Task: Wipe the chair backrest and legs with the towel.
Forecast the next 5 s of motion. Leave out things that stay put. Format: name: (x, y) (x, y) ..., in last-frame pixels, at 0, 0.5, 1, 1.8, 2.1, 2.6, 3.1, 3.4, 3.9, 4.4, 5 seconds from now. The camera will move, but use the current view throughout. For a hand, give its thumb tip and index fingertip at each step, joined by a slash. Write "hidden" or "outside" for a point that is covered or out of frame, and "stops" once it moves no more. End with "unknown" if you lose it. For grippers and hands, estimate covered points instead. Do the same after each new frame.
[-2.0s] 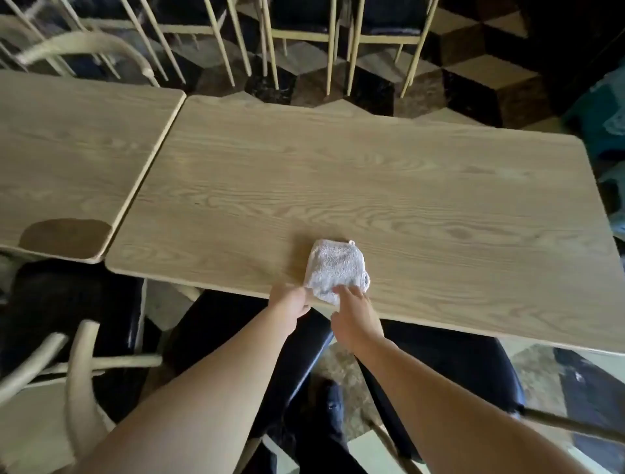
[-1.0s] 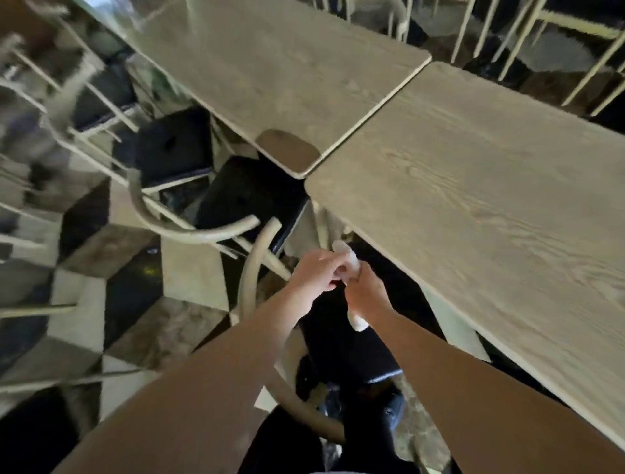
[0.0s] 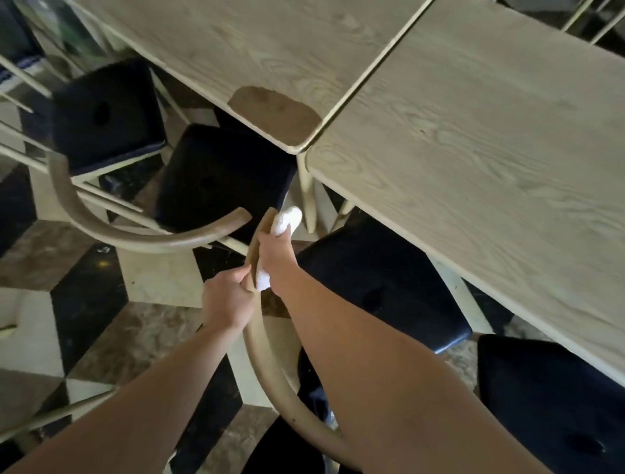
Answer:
small white towel: (279, 237) (269, 299) (338, 424) (263, 295) (279, 228) (266, 273) (342, 439) (368, 459) (245, 304) (237, 248) (302, 403)
left hand: (254, 280)/(251, 263) (247, 298)/(246, 277) (282, 400)/(265, 388) (235, 286)/(244, 272) (249, 275)/(250, 265) (243, 305)/(249, 293) (285, 397)/(254, 371) (279, 388)/(250, 365) (198, 288)/(233, 283) (194, 301)/(225, 298) (235, 365)/(251, 354)
right hand: (263, 227)/(281, 222) (247, 308)/(243, 305) (333, 456)/(332, 429) (245, 316)/(260, 290) (258, 234)/(285, 221) (251, 291)/(264, 266) outside/(335, 426) outside/(351, 455) (238, 341)/(238, 296) (231, 281)/(240, 263) (332, 456)/(334, 438)

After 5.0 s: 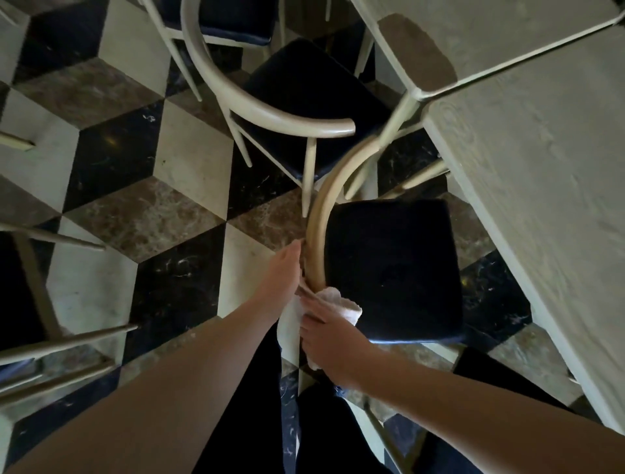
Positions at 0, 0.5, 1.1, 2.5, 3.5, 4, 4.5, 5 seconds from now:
small white towel: (327, 311) (335, 351) (346, 146) (354, 350) (367, 201) (325, 219) (321, 215) (350, 185)
left hand: (296, 246)/(308, 246) (279, 235)/(306, 245) (290, 202)/(307, 214) (326, 232)/(311, 206) (362, 169)/(381, 143) (357, 173)/(372, 171) (355, 174)/(365, 177) (360, 163)/(382, 164)
right hand: (339, 362)/(344, 349) (363, 376)/(354, 367) (333, 161)/(339, 158) (333, 348)/(349, 320) (374, 197)/(357, 199) (348, 179)/(329, 185) (355, 181)/(340, 178) (331, 180)/(333, 176)

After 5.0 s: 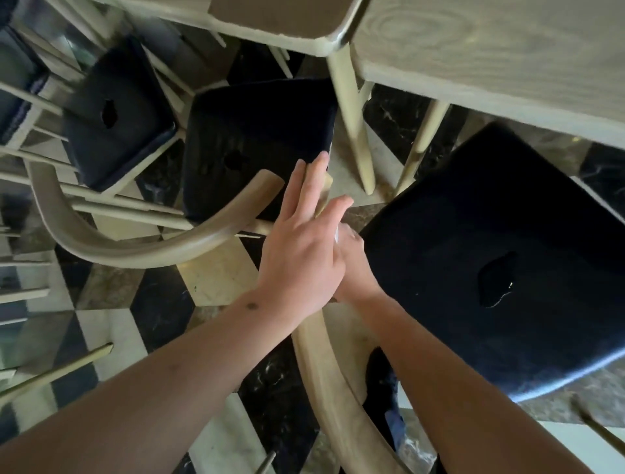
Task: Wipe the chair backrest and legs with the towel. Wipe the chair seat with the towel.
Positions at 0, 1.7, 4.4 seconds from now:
small white towel: (338, 235) outside (493, 416)
left hand: (315, 223)/(350, 190) outside outside/(498, 433)
right hand: (311, 246)/(306, 245) outside (503, 452)/(491, 423)

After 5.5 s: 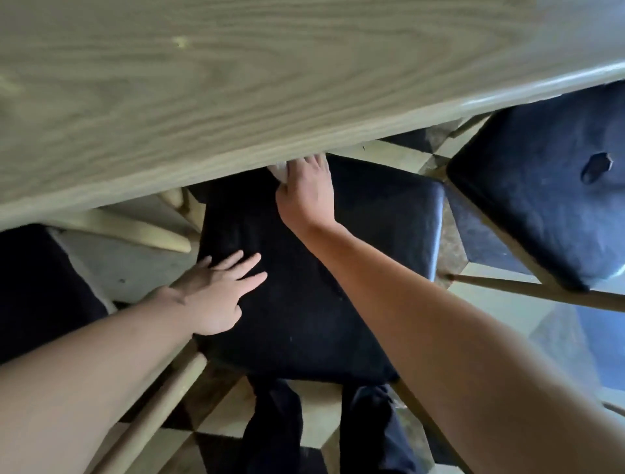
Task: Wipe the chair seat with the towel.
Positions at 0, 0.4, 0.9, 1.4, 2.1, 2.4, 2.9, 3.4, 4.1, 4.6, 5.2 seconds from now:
small white towel: (282, 172) (261, 194) (240, 347) (277, 191) (302, 235) (316, 353) (397, 177) (406, 317) (408, 232) (246, 331) (343, 166)
left hand: (234, 301)/(264, 269) (208, 294)/(237, 276) (209, 254)/(253, 223) (237, 270)/(238, 210) (259, 255)/(255, 219) (264, 255)/(259, 221) (263, 254)/(256, 219) (265, 255)/(258, 221) (265, 255)/(258, 220) (261, 248)/(260, 218) (259, 235)/(259, 201)
right hand: (297, 190)/(284, 173) (249, 215)/(243, 178) (261, 381)/(222, 357) (305, 204)/(272, 190) (308, 275)/(292, 240) (344, 371)/(310, 356) (397, 206)/(392, 175) (373, 326)/(406, 313) (392, 261)/(408, 229) (250, 367)/(229, 334) (343, 204)/(338, 167)

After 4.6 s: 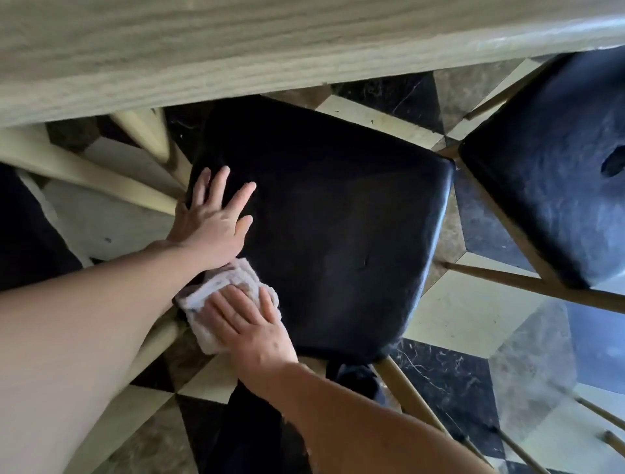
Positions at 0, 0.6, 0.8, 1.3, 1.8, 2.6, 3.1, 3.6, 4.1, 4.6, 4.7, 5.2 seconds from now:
small white towel: (227, 301) (345, 133) (418, 219) (237, 288) (285, 129) (290, 301) (346, 182) (273, 285) (336, 183) (366, 324) (350, 336) (329, 301)
left hand: (248, 215)/(250, 183) (246, 200)/(249, 162) (255, 212)/(259, 177) (260, 200)/(259, 167) (242, 181)/(247, 141) (259, 210)/(256, 173) (264, 241)/(250, 174) (242, 250)/(249, 175) (231, 249)/(248, 175) (232, 248)/(247, 176) (232, 249)/(247, 176) (291, 280)/(296, 219)
right hand: (228, 338)/(207, 303) (342, 175)/(340, 134) (387, 249)/(413, 220) (226, 323)/(220, 284) (289, 171)/(279, 130) (267, 344)/(291, 295) (356, 220)/(340, 188) (259, 326)/(260, 282) (356, 220)/(332, 184) (324, 336)/(362, 321) (313, 343)/(350, 329) (338, 320)/(319, 299)

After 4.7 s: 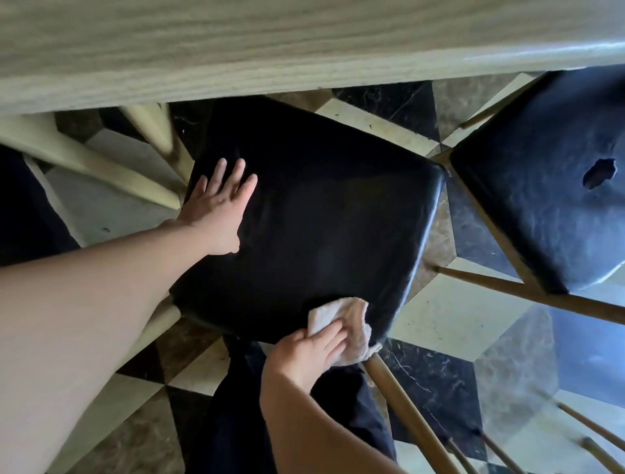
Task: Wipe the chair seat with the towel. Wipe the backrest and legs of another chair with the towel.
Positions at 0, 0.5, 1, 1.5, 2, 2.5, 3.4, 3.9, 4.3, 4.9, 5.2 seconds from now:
small white towel: (340, 329) (320, 291) (535, 339) hidden hidden outside outside outside outside outside outside
left hand: (229, 241)/(247, 171) (285, 270)/(292, 214) (581, 373)/(455, 290) unknown
right hand: (304, 335)/(340, 323) (327, 309)/(310, 289) (601, 361)/(498, 320) unknown

